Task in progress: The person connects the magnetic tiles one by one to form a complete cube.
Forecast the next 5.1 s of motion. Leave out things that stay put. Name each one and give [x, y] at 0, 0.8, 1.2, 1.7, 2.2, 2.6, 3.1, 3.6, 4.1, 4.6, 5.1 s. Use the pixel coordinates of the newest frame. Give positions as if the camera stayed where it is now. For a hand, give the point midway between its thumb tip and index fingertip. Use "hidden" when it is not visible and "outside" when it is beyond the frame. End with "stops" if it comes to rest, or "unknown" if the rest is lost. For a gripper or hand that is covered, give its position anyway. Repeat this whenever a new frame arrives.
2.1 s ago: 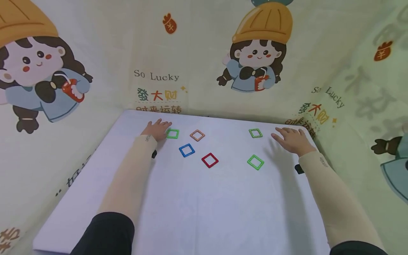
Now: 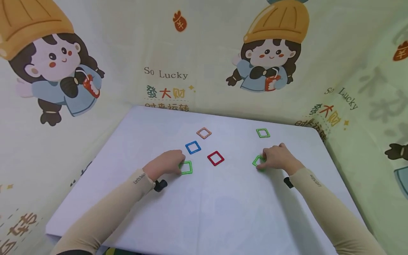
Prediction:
green square magnetic tile: [186, 168] [221, 179] stops
green square magnetic tile: [260, 162] [261, 160] [262, 154] [276, 141] [278, 143] [276, 145] [273, 147] [267, 149] [263, 153] [260, 157] [254, 162]
left hand: [179, 172] [216, 182] stops
right hand: [263, 166] [264, 164] [265, 154] [277, 141] [278, 145] [276, 147] [273, 149] [268, 151] [264, 155] [261, 158] [255, 164]

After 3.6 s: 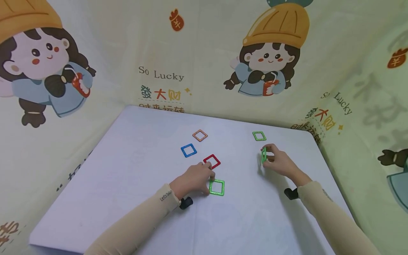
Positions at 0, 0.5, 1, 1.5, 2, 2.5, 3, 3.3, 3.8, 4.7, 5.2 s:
green square magnetic tile: [264, 154] [259, 158] [256, 162] [251, 168] [248, 172] [240, 178] [233, 181] [231, 182] [228, 184] stops
left hand: [211, 190] [211, 190] [212, 190] [213, 190] [214, 191] [214, 191] [214, 190] [213, 189] [213, 189] [214, 189] [211, 167]
right hand: [265, 157] [260, 161] [257, 164] [252, 170] [248, 174] [240, 180] [233, 183] [231, 185] [229, 186] stops

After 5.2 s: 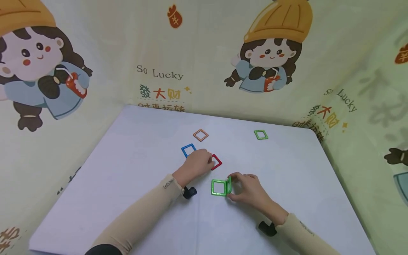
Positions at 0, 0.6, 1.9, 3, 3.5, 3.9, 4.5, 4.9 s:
red square magnetic tile: [214, 161] [214, 163] [218, 169] [221, 175] stops
left hand: [211, 167] [208, 160] [218, 166] [221, 174] stops

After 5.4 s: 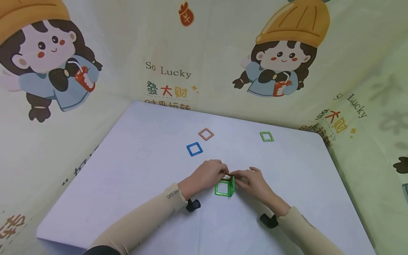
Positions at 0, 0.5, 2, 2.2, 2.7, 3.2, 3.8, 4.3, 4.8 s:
red square magnetic tile: [226, 177] [228, 175] [233, 174] [234, 175] [235, 176] [233, 177] stops
blue square magnetic tile: [194, 149] [194, 149] [197, 152] [201, 152] [209, 160] [217, 168] [219, 167] [220, 170] [222, 171]
left hand: [227, 176] [212, 161] [193, 148] [198, 148] [207, 157] [215, 167] [217, 168] [218, 169] [219, 173]
right hand: [233, 180] [236, 180] [238, 186] [238, 186] [239, 187] [237, 190] [236, 187] stops

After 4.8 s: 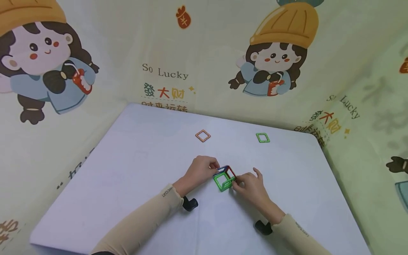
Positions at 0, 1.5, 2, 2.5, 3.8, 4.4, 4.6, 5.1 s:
green square magnetic tile: [222, 181] [223, 179] [225, 179] [229, 175] stops
green square magnetic tile: [228, 184] [221, 177] [224, 175] stops
blue square magnetic tile: [222, 170] [226, 168] [229, 167] [235, 167] stops
orange and blue square magnetic tile: [203, 136] hidden hidden [205, 136] [212, 151] [218, 159] [221, 159] [223, 161]
left hand: [218, 172] [226, 175] [233, 183] [207, 140] [207, 153] [214, 161] [216, 161] [218, 164]
right hand: [234, 186] [232, 171] [234, 171] [241, 173] stops

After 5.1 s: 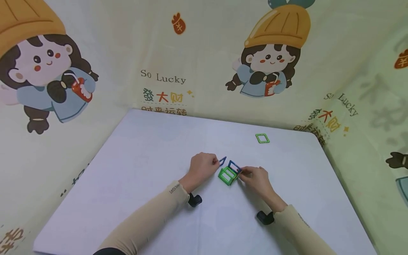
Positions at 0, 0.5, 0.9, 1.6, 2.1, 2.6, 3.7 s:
orange and blue square magnetic tile: [222, 161] [225, 167] [225, 169] [225, 174] [223, 173] [225, 170] hidden
left hand: [218, 165] [223, 168] [231, 166] [226, 179] [225, 179] [228, 174] unknown
right hand: [241, 175] [241, 174] [241, 173] [257, 158] [266, 144] [267, 146] unknown

